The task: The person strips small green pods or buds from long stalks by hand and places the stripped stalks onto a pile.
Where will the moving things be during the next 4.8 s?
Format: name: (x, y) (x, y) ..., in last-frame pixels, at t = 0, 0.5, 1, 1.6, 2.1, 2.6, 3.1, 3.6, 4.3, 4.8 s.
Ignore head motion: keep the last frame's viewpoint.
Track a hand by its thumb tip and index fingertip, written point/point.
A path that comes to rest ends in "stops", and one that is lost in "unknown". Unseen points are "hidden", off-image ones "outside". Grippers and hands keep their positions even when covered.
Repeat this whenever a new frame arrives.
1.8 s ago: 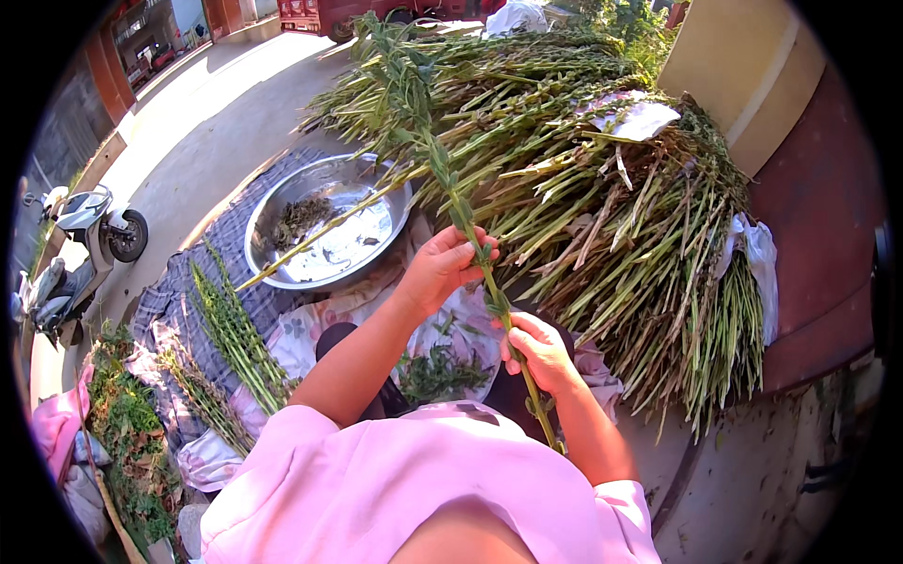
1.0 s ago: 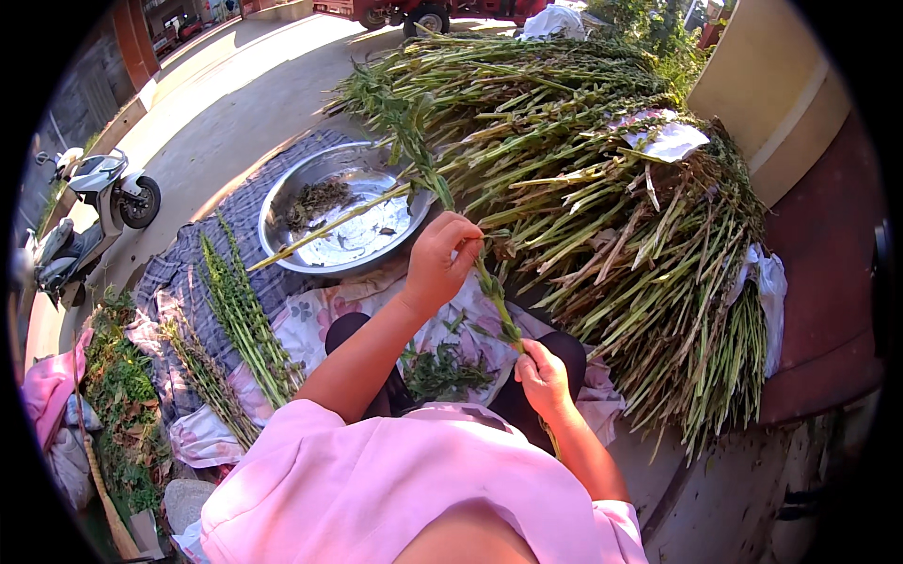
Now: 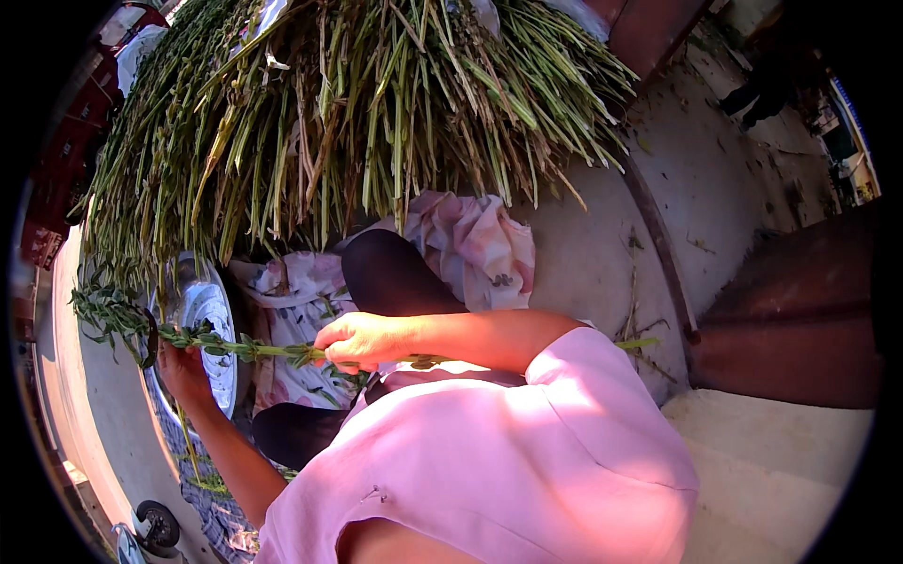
green sesame stalk with pods: (275, 351) (253, 354) (198, 348) (228, 345) (244, 318) (236, 351) (247, 318) (222, 339) (209, 344) (232, 323)
left hand: (172, 341)/(170, 330) (196, 363)/(196, 360) (184, 367)/(187, 370) (214, 364)/(218, 365) (271, 358)/(261, 350) (166, 360)/(163, 362) (197, 374)/(181, 368) (164, 365)/(158, 363) (155, 364)/(147, 363) (216, 357)/(209, 355)
right hand: (332, 358)/(321, 370) (355, 349)/(344, 359) (353, 338)/(339, 346) (361, 327)/(346, 330) (378, 307)/(364, 300) (380, 315)/(366, 311) (378, 313)/(362, 315) (384, 319)/(366, 322) (377, 324)/(363, 331) (380, 320)/(362, 324)

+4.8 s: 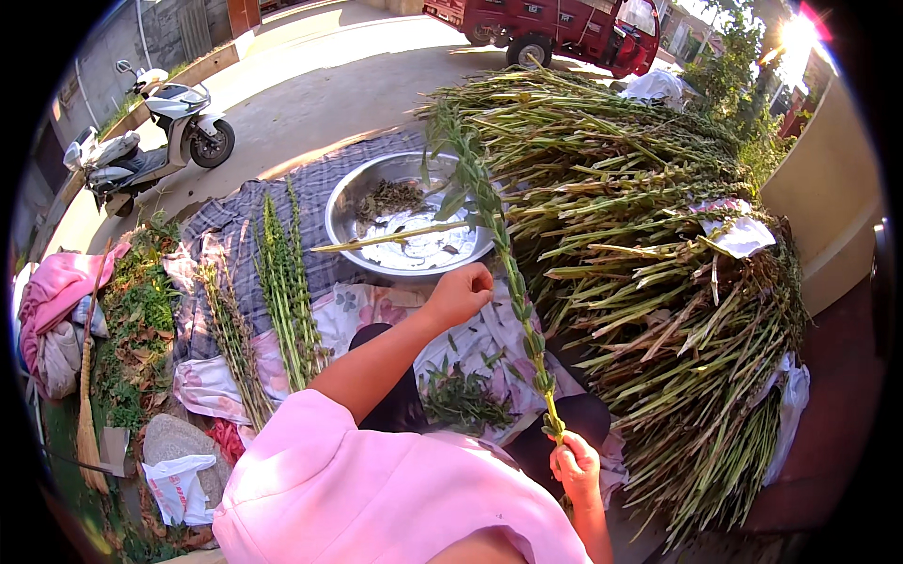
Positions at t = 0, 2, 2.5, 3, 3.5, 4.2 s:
green sesame stalk with pods: (521, 307) (532, 323) (519, 312) (541, 324) (544, 326) (555, 326)
left hand: (489, 296)/(489, 287) (477, 193)/(470, 180) (471, 213)/(471, 214) (474, 267)/(475, 263) (517, 266)/(517, 244) (518, 342)/(519, 334)
right hand: (559, 450)/(553, 437) (561, 464)/(565, 459) (554, 465)/(562, 454) (556, 461)/(552, 451) stops

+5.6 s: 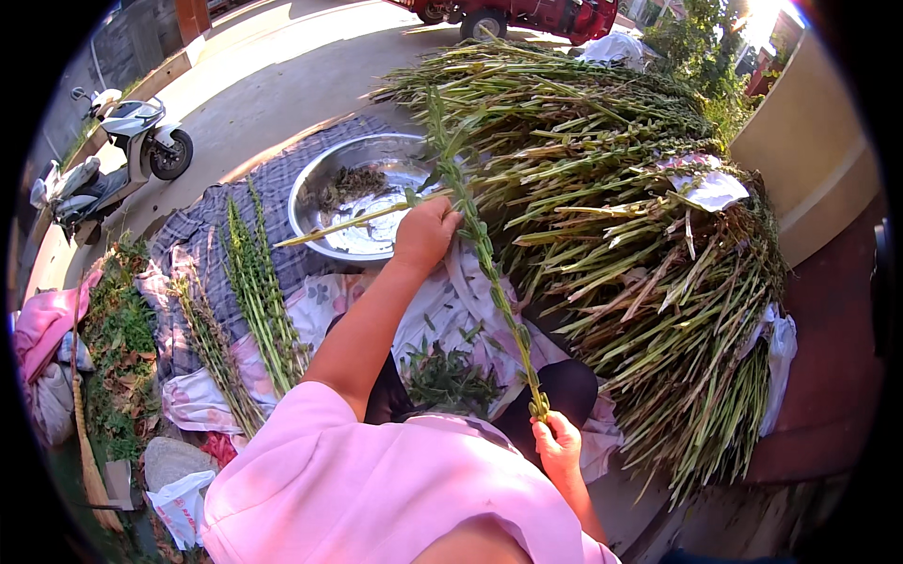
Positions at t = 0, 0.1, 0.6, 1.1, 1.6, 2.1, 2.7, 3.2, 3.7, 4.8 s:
green sesame stalk with pods: (498, 292) (498, 291) (520, 288) (519, 297) (511, 307) (519, 318) (514, 307) (525, 290) (508, 292) (491, 300)
left hand: (456, 213)/(446, 215) (454, 223)/(444, 226) (461, 277)/(462, 260) (450, 190)/(448, 187) (436, 180)/(430, 166) (443, 191)/(445, 184) (366, 173)/(365, 172) (426, 165)/(426, 141) (417, 164)/(411, 155) (385, 177)/(391, 181)
right hand: (534, 426)/(533, 420) (535, 424)/(535, 418) (562, 425)/(566, 420) (564, 431)/(568, 428) (574, 438)/(580, 432) (577, 443)/(581, 437) (586, 444)/(589, 436) (581, 445)/(584, 441) (568, 443)/(571, 440) (541, 439)/(541, 428)

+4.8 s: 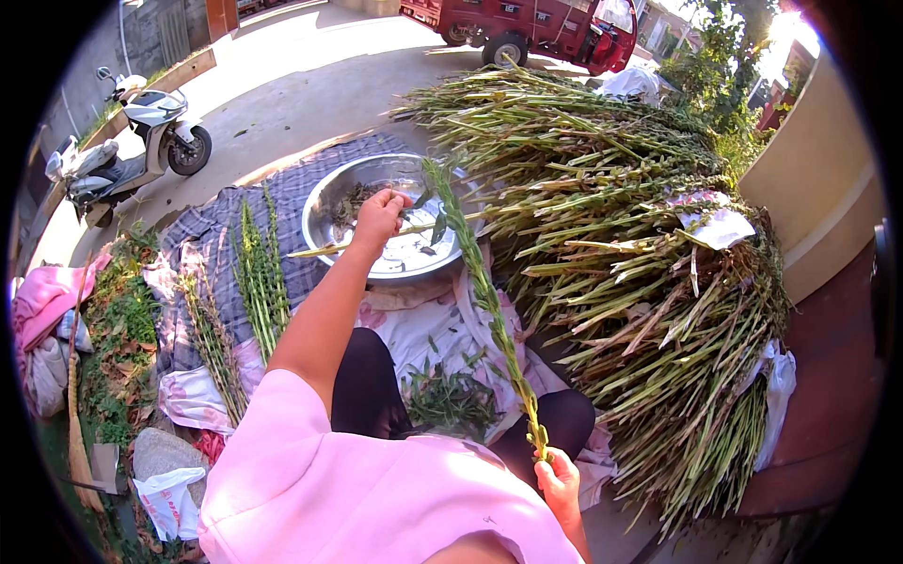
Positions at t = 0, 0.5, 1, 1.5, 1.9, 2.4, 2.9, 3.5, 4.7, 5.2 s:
green sesame stalk with pods: (498, 327) (497, 324) (488, 334) (480, 341) (485, 334) (491, 334) (488, 339) (474, 346) (466, 329) (486, 336)
left hand: (405, 200)/(410, 204) (430, 210)/(427, 200) (420, 237)/(413, 227) (411, 244)/(406, 241) (441, 289)/(438, 293) (423, 195)/(419, 188) (419, 191)/(416, 194) (417, 215)/(421, 223) (383, 197)/(385, 196) (392, 220)/(391, 215)
right hand: (536, 465)/(537, 454) (540, 463)/(536, 453) (537, 467)/(542, 456) (534, 468)/(543, 457) (538, 469)/(546, 458) (549, 469)/(559, 458) (548, 469)/(561, 459) (532, 469)/(545, 455) (440, 284)/(438, 250) (447, 281)/(450, 247)

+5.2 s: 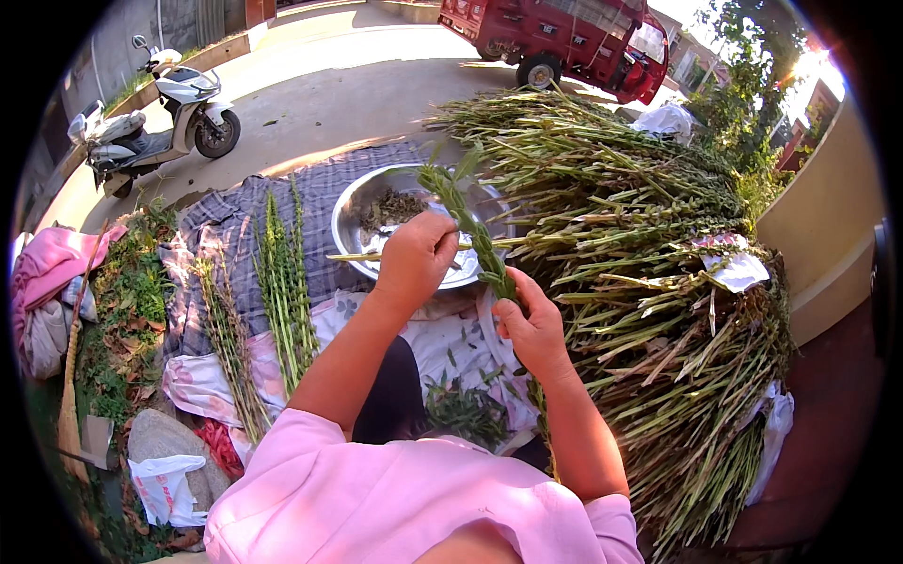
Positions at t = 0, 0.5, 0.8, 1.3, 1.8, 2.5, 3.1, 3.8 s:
green sesame stalk with pods: (531, 360) (549, 368) (543, 358) (555, 360) (562, 360) (570, 356) (577, 358) (594, 348)
left hand: (453, 239)/(453, 233) (486, 216)/(487, 198) (497, 176)/(495, 167) (510, 312)/(514, 304) (499, 162)/(518, 160) (471, 175)/(480, 167) (412, 133)/(411, 136) (614, 418)/(613, 419)
right hand: (499, 304)/(504, 271) (526, 302)/(536, 268) (514, 307)/(526, 271) (533, 305)/(546, 269) (535, 311)/(551, 273) (547, 309)/(557, 272) (563, 301)/(565, 261) (644, 331)/(664, 279)

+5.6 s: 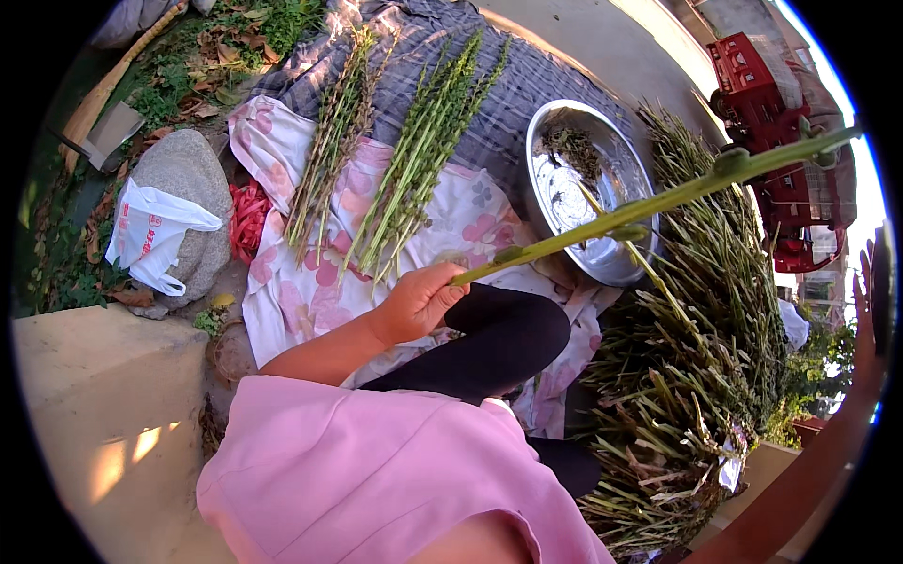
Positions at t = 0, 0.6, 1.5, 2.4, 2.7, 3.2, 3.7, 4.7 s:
green sesame stalk with pods: (663, 202) (421, 150) (397, 156) (495, 154) stops
dry brown sesame stalk: hidden hidden hidden hidden hidden (800, 344) (761, 394) (730, 428)
left hand: (461, 291)/(463, 289) (396, 216)/(391, 220) (370, 242)/(372, 236) (732, 257)/(737, 261) (756, 334)/(761, 330) (780, 315)/(779, 313) (691, 367)/(691, 369) (768, 399)/(766, 399)
right hand: (875, 273)/(859, 241) (695, 426)/(683, 419) (645, 427)/(632, 424) (588, 463)/(598, 460) (584, 461)/(593, 458) (586, 463)/(595, 462) (663, 449)/(669, 438) (629, 510)/(630, 503)

